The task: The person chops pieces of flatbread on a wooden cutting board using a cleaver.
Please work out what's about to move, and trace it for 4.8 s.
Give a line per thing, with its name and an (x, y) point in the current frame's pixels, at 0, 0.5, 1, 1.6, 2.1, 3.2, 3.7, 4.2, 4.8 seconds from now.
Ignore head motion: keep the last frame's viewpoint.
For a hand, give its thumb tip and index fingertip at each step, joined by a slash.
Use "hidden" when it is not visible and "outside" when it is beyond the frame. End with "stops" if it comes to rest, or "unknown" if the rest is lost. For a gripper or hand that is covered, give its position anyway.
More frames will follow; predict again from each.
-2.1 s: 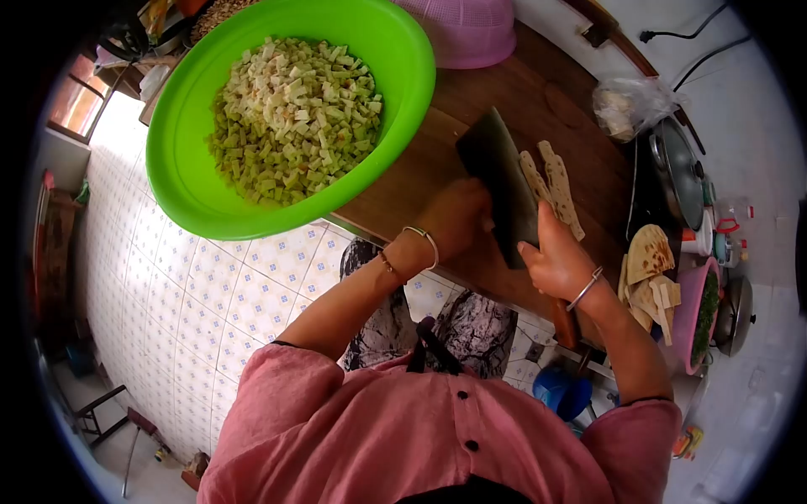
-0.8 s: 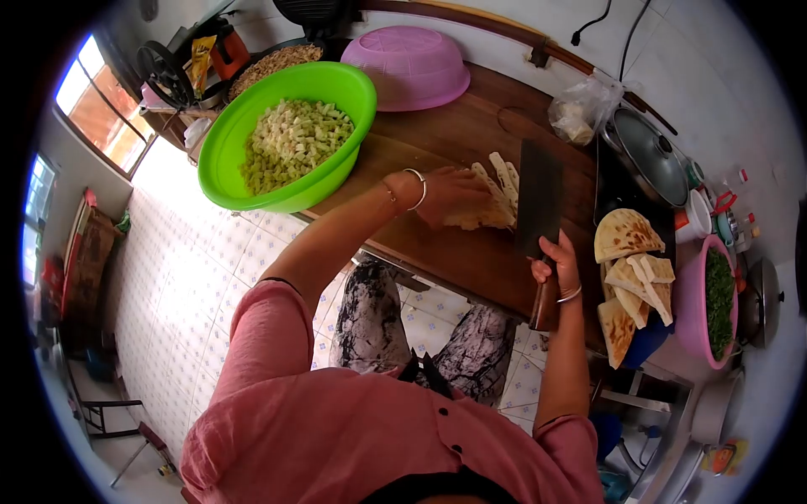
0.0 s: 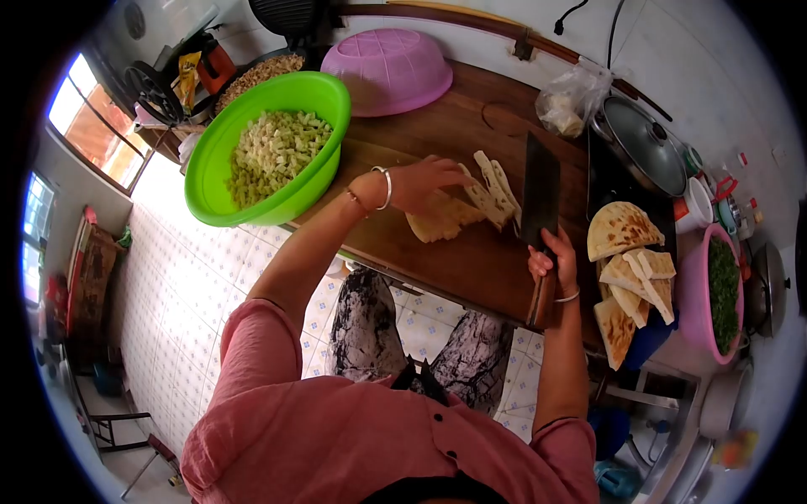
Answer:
cleaver with wooden handle: (540, 198) (544, 198) (542, 197) (538, 197) (543, 200) (472, 185) (476, 183) (469, 178) (477, 190)
bunch of long flatbread strips: (492, 190) (500, 203) (474, 126) (460, 128) stops
sliced flatbread wedge: (443, 219) (443, 219) (443, 219) (453, 216) (460, 211) (462, 211) (467, 218) stops
left hand: (437, 217)/(476, 181) (475, 195)/(509, 185) (467, 151)/(474, 114) (434, 252)/(457, 192) (468, 241)/(450, 176) (464, 240)/(451, 188) (470, 227)/(466, 186) (462, 229)/(463, 195) (461, 225)/(465, 191)
right hand: (548, 229)/(539, 229) (551, 230)/(544, 227) (552, 225)/(544, 225) (547, 226)/(542, 225) (543, 230)/(541, 227) (502, 229)/(504, 209) (506, 227)/(510, 207) (505, 224)/(508, 202) (511, 230)/(512, 209)

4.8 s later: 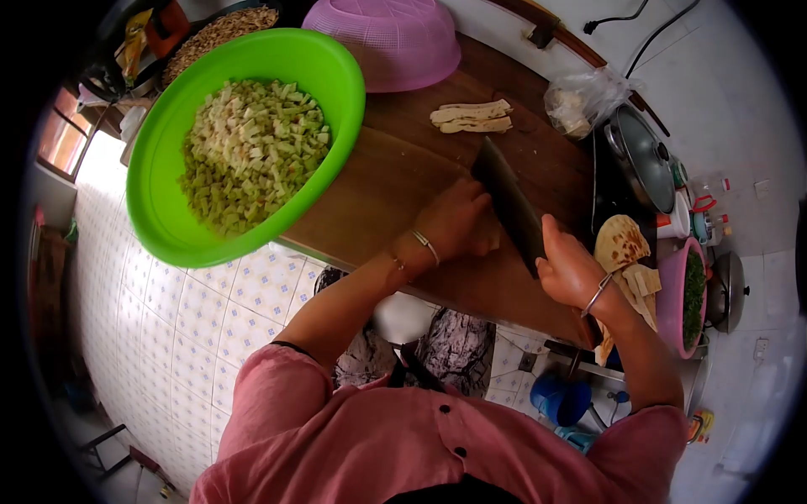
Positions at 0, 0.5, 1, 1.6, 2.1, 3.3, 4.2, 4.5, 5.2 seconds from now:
cleaver with wooden handle: (511, 208) (483, 163) (509, 216) (472, 152) (504, 212) (503, 220) (483, 192) (480, 190) (478, 155)
left hand: (481, 238)/(490, 202) (485, 239)/(487, 205) (478, 241)/(484, 205) (477, 242)/(483, 206) (479, 242)/(488, 207) (477, 241)/(477, 213) (477, 246)/(479, 219) (472, 247)/(478, 216) (470, 245)/(472, 217)
right hand: (545, 258)/(548, 236) (508, 218)/(518, 183) (541, 272)/(549, 248) (499, 211)/(507, 177) (538, 267)/(546, 233) (534, 273)/(541, 241) (514, 247)/(514, 224) (511, 247)/(512, 224) (500, 198)/(510, 170)

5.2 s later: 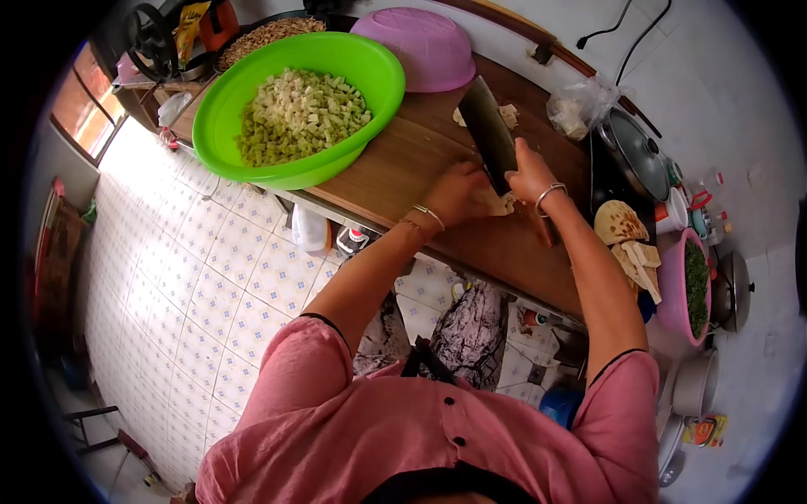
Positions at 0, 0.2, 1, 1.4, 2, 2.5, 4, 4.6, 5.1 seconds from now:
cleaver with wooden handle: (489, 136) (496, 147) (493, 172) (475, 136) (505, 186) (491, 172) (487, 169) (480, 149) (492, 182)
right hand: (508, 171)/(516, 149) (522, 190)/(528, 157) (522, 216)/(523, 195) (499, 172)/(503, 157) (534, 233)/(539, 207) (519, 216)/(524, 196) (514, 213)/(517, 196) (504, 190)/(512, 161) (522, 228)/(527, 206)

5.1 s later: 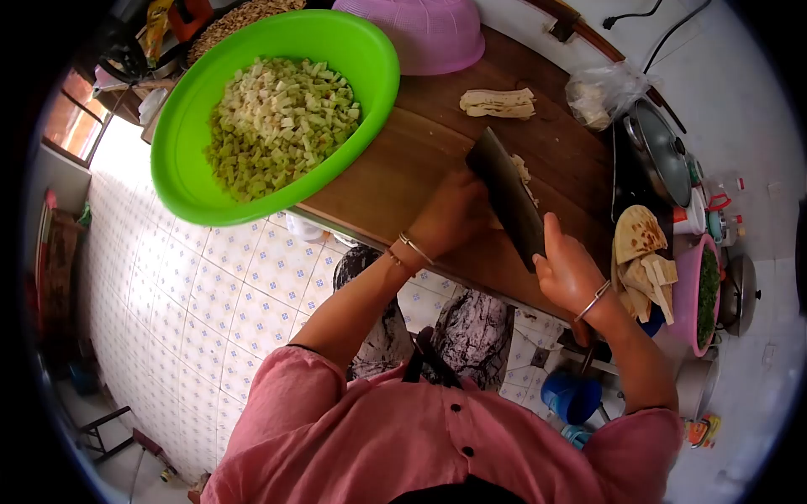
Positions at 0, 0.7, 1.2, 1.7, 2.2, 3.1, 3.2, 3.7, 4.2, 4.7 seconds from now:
cleaver with wooden handle: (508, 198) (478, 129) (501, 200) (459, 138) (487, 172) (449, 140) (460, 141) (481, 191) (449, 142) (475, 165)
left hand: (484, 220)/(483, 198) (483, 226)/(482, 201) (480, 224)/(482, 207) (476, 223)/(480, 202) (473, 225)/(473, 201) (471, 221)/(470, 206) (472, 225)/(470, 205) (466, 219)/(466, 204) (470, 222)/(468, 210) (465, 222)/(459, 201)
right hand: (540, 256)/(548, 230) (508, 182)/(515, 153) (532, 253)/(540, 227) (495, 197)/(499, 176) (522, 229)/(534, 184) (488, 188)/(490, 163) (489, 189)/(497, 159) (518, 250)/(524, 224) (481, 197)/(486, 167) (510, 217)/(519, 187)

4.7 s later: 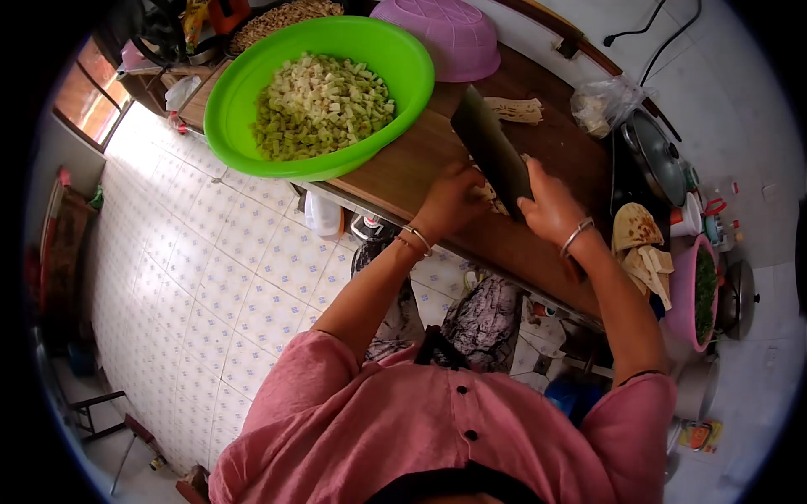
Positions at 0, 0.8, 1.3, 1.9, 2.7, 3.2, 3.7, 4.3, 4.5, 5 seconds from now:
cleaver with wooden handle: (493, 151) (477, 153) (479, 155) (469, 140) (479, 165) (469, 148) (482, 141) (475, 165) (465, 146) (557, 179)
sliced flatbread wedge: (490, 197) hidden hidden hidden (482, 210) (477, 203) (473, 195) (511, 171) stops
left hand: (483, 201)/(478, 183) (478, 200)/(478, 191) (473, 187)/(475, 182) (482, 193)/(480, 186) (468, 190)/(473, 185) (472, 191)/(475, 188) (463, 188)/(467, 184) (466, 194)/(468, 194) (470, 196)/(468, 196) (468, 180)/(464, 166)
right hand: (522, 195)/(529, 170) (510, 200)/(511, 178) (506, 196)/(511, 174) (493, 183)/(494, 160) (512, 212)/(518, 189) (502, 196)/(502, 178) (505, 184)/(514, 155) (507, 210)/(512, 189) (496, 198)/(498, 179) (556, 207)/(560, 194)

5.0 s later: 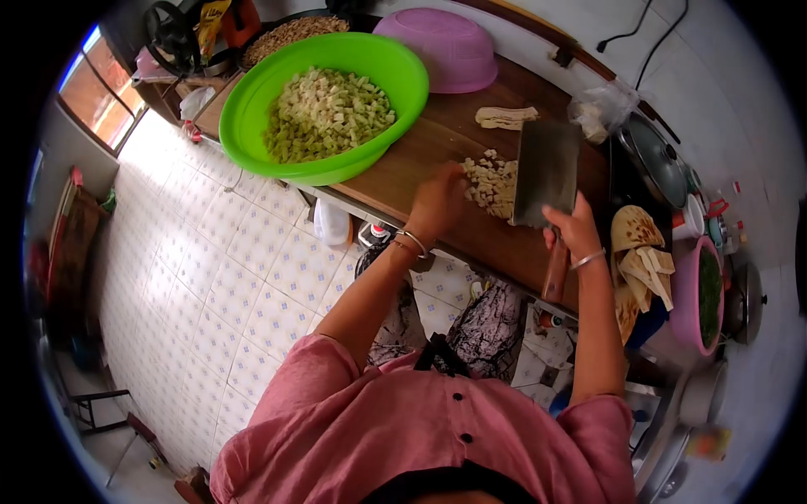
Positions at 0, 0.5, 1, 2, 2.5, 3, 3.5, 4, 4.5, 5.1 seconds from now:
cleaver with wooden handle: (547, 179) (561, 252) (524, 230) (397, 44) (555, 183) (577, 228) (545, 194) (513, 180) (431, 42) (523, 152)
sliced flatbread wedge: (492, 184) (528, 197) (532, 185) hidden hidden hidden hidden hidden hidden hidden
left hand: (463, 184)/(459, 171) (497, 182)/(482, 152) (525, 197)/(514, 173) (320, 43)/(305, 41) (491, 136)/(484, 104) (506, 152)/(494, 131) (507, 173)/(497, 148) (503, 135)/(503, 146) (425, 6)/outside (425, 54)/(421, 50)
right hand: (547, 206)/(551, 194) (552, 275)/(558, 269) (499, 245)/(508, 239) (414, 73)/(424, 50) (557, 206)/(560, 200) (573, 247)/(575, 241) (546, 216)/(549, 209) (501, 206)/(507, 199) (428, 79)/(434, 64) (522, 177)/(528, 175)

